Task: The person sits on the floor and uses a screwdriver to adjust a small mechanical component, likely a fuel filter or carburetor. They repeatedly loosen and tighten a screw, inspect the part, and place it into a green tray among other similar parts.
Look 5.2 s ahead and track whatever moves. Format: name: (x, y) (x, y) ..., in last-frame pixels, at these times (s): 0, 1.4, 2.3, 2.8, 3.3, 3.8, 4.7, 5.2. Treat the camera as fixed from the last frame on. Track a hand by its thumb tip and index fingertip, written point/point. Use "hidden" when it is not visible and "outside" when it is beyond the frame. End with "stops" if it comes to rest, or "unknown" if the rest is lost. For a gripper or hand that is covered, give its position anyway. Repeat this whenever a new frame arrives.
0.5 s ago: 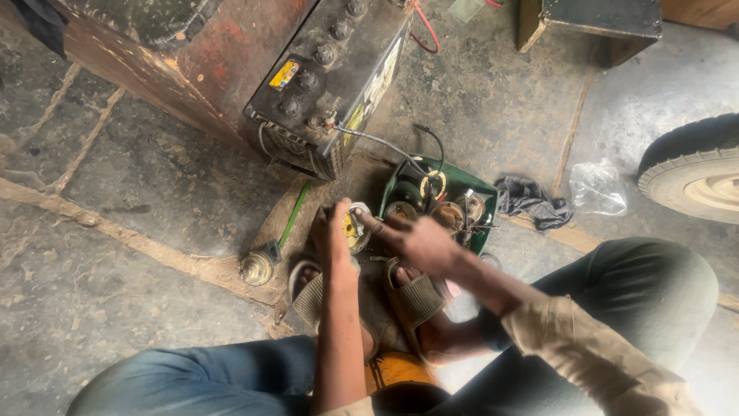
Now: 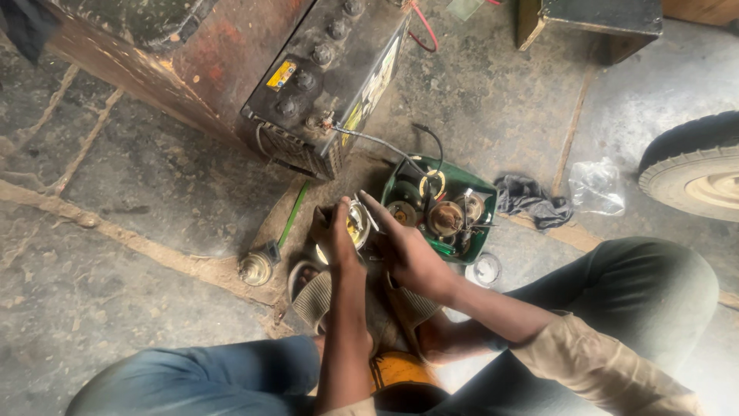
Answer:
round metal fuel filter component: (353, 226) (376, 202) (350, 198) (332, 197) (328, 197) (329, 196) (332, 199) (328, 194)
left hand: (343, 200)/(336, 203) (356, 207)/(361, 192) (332, 191)/(332, 185) (316, 192)/(318, 188) (318, 193)/(316, 188) (319, 194)/(316, 191) (330, 194)/(320, 190) (325, 193)/(315, 188)
right hand: (381, 254)/(368, 190) (388, 227)/(372, 215) (420, 247)/(418, 228) (410, 260)/(404, 221) (406, 270)/(404, 221) (412, 263)/(404, 225) (425, 265)/(411, 220) (413, 248)/(411, 232)

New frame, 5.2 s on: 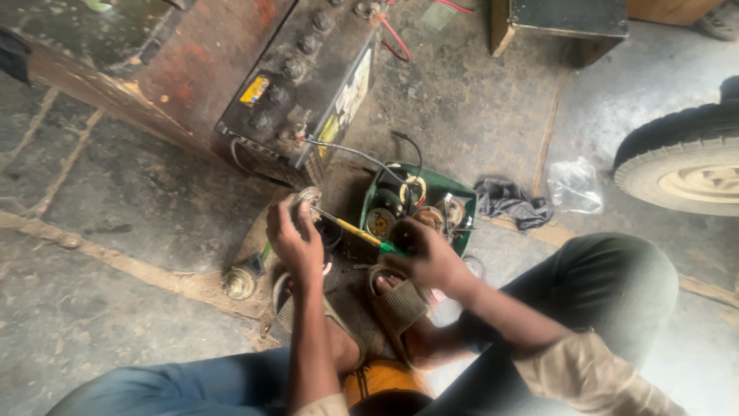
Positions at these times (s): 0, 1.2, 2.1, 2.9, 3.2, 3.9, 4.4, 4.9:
round metal fuel filter component: (306, 205) (298, 208) (315, 206) (298, 222) stops
yellow and green screwdriver: (364, 236) (357, 235) (379, 223) (349, 249) (344, 251) (350, 246) (344, 244) (342, 242)
left hand: (303, 204)/(293, 199) (300, 203)/(291, 202) (287, 209)/(290, 208) (273, 211)/(286, 218) (258, 216)/(286, 232) (266, 214)/(290, 223) stops
right hand: (387, 254)/(388, 239) (378, 252)/(377, 243) (406, 247)/(403, 229) (386, 287)/(372, 240) (393, 296)/(371, 246) (377, 276)/(370, 237) (369, 265)/(362, 235) (370, 270)/(360, 233)

